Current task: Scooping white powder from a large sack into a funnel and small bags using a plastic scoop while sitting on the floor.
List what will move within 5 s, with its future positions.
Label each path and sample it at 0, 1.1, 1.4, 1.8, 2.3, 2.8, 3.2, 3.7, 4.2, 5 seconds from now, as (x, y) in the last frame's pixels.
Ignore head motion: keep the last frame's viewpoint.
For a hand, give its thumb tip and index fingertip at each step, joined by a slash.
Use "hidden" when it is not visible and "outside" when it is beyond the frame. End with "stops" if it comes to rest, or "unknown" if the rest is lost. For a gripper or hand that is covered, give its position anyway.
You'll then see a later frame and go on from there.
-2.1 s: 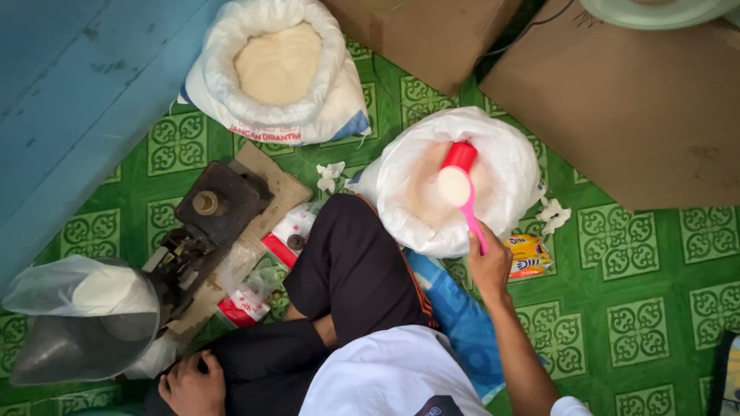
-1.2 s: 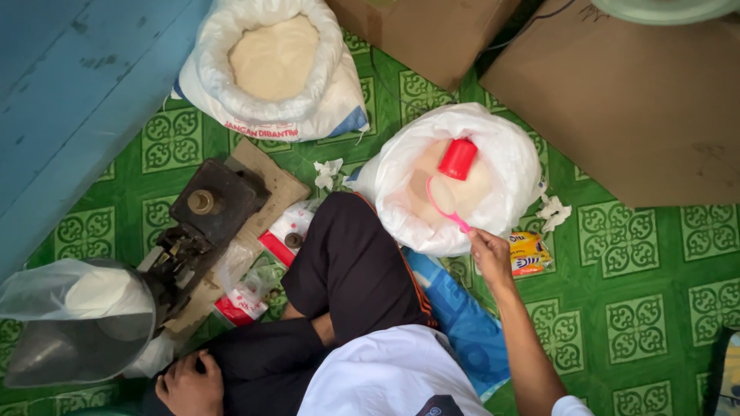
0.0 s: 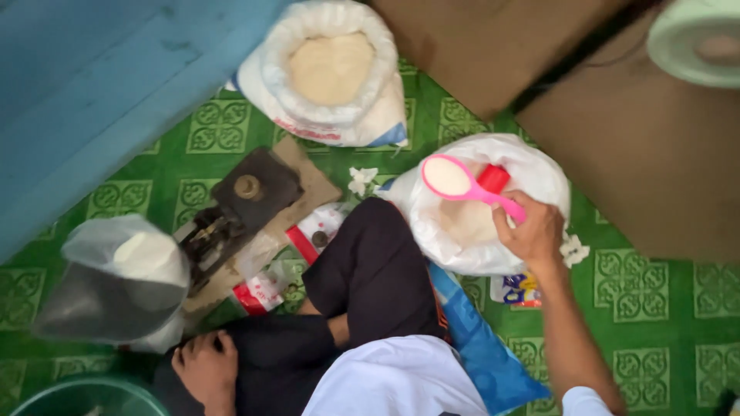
pink plastic scoop: (472, 188) (134, 206) (100, 213) (78, 224) (92, 232) stops
left hand: (216, 335)/(217, 337) (225, 325)/(211, 317) (228, 320)/(215, 314) stops
right hand: (499, 208)/(501, 199) (152, 191)/(147, 171) (110, 195)/(112, 180) (83, 205)/(91, 188) (97, 215)/(108, 195) (95, 223)/(110, 200) (92, 228)/(109, 203) (95, 222)/(112, 197) (93, 219)/(107, 196) (91, 225)/(106, 196)

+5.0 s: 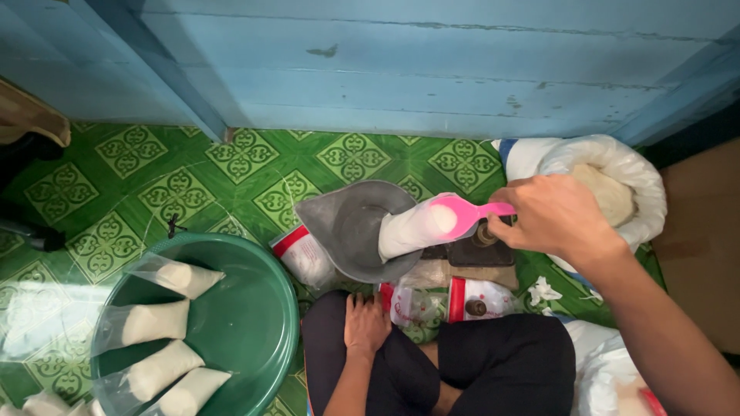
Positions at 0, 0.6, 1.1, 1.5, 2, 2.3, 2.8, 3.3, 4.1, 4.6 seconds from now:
pink plastic scoop: (469, 214) (459, 214) (457, 214) (455, 217) (504, 215) (570, 235) (680, 343) outside (642, 409) outside
left hand: (386, 312)/(377, 294) (384, 312)/(377, 298) (383, 312)/(378, 297) (385, 311)/(378, 297) (384, 311)/(376, 293) (382, 313)/(373, 298) (380, 316)/(375, 312) (380, 318)/(375, 316) (398, 339)/(391, 328) (468, 382)/(468, 382)
right hand: (493, 217)/(499, 201) (479, 216)/(487, 202) (476, 217)/(491, 210) (475, 222)/(493, 229) (535, 231)/(537, 212) (617, 263)/(616, 245) (726, 387)/(720, 371) outside (651, 412)/(655, 412) (644, 392)/(707, 389)

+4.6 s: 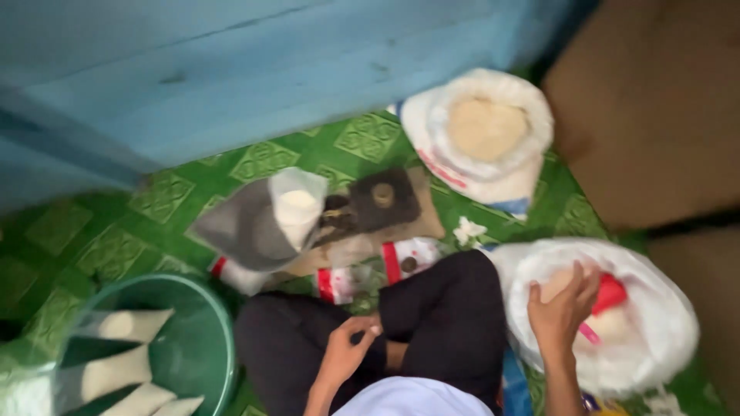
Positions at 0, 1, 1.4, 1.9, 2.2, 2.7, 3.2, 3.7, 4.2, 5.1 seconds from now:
clear plastic bag of white powder: (297, 206) (301, 192) (300, 193) (295, 197) (303, 196) (282, 210) (246, 218) (285, 206) (299, 201) (292, 201)
left hand: (377, 329)/(380, 329) (278, 186)/(259, 168) (274, 190)/(258, 170) (270, 186)/(259, 168) (267, 193)/(264, 169) (236, 201)/(232, 177) (192, 213)/(178, 193) (243, 198)/(233, 173) (255, 196)/(245, 173) (254, 197)/(243, 175)
right hand: (536, 286)/(579, 263) (299, 178)/(296, 169) (286, 171)/(284, 164) (286, 195)/(283, 184) (302, 185)/(316, 171) (285, 184)/(291, 185) (234, 196)/(243, 199) (297, 180)/(305, 182) (303, 182)/(310, 170) (285, 172)/(292, 166)

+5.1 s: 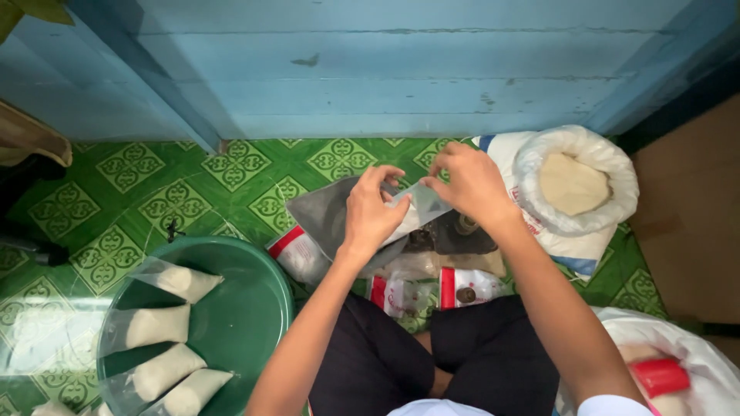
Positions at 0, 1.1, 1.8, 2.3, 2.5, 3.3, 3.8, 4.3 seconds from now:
left hand: (406, 200)/(401, 177) (420, 226)/(421, 209) (566, 277)/(580, 259) outside outside outside (615, 360)/(585, 337) (599, 360)/(584, 343)
right hand: (428, 183)/(436, 179) (425, 197)/(429, 202) (557, 270)/(546, 253) (722, 415)/(682, 379) outside outside (641, 392)/(647, 395) outside

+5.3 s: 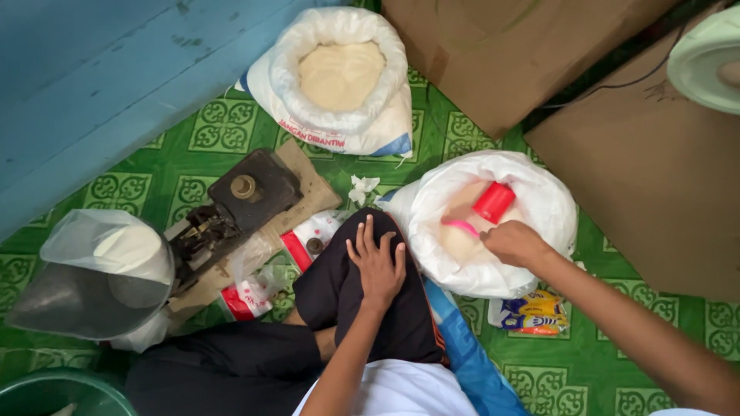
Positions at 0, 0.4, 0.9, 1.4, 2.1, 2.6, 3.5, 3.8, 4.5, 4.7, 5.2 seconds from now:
pink plastic scoop: (469, 229) (476, 235) (473, 231) (493, 242) (491, 243) (493, 237) (432, 199) (293, 200) (94, 219) (95, 213) (80, 214)
left hand: (403, 244)/(394, 237) (401, 244)/(396, 237) (400, 244)/(395, 237) (398, 244)/(394, 237) (396, 269)/(391, 242) (346, 304)/(335, 276) (328, 324)/(306, 297) (328, 325)/(307, 297) (326, 326)/(305, 300) (326, 319)/(309, 298) (304, 314)/(304, 301)
right hand: (498, 245)/(493, 241) (483, 246)/(489, 254) (482, 239)/(483, 247) (506, 272)/(506, 266) (511, 273)/(496, 272) (509, 268)/(501, 270) (464, 225)/(469, 216) (333, 211)/(342, 203) (131, 206)/(130, 189) (131, 198)/(127, 184) (102, 198)/(109, 177)

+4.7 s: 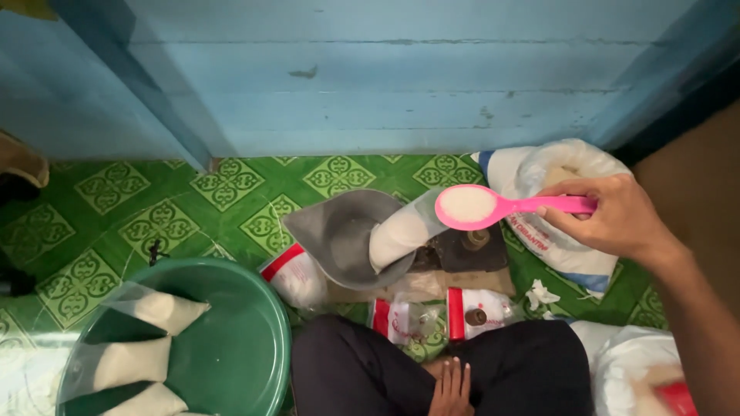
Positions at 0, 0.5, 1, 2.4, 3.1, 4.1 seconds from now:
pink plastic scoop: (509, 206) (493, 200) (479, 200) (461, 204) (471, 203) (457, 202)
left hand: (468, 394)/(468, 364) (467, 376)/(471, 364) (468, 376)/(472, 364) (469, 391)/(471, 364) (468, 385)/(471, 365) (470, 394)/(470, 365)
right hand: (548, 213)/(543, 201) (527, 200)/(523, 188) (509, 199)/(505, 187) (483, 203)/(486, 189) (496, 203)/(502, 187) (476, 200)/(478, 188)

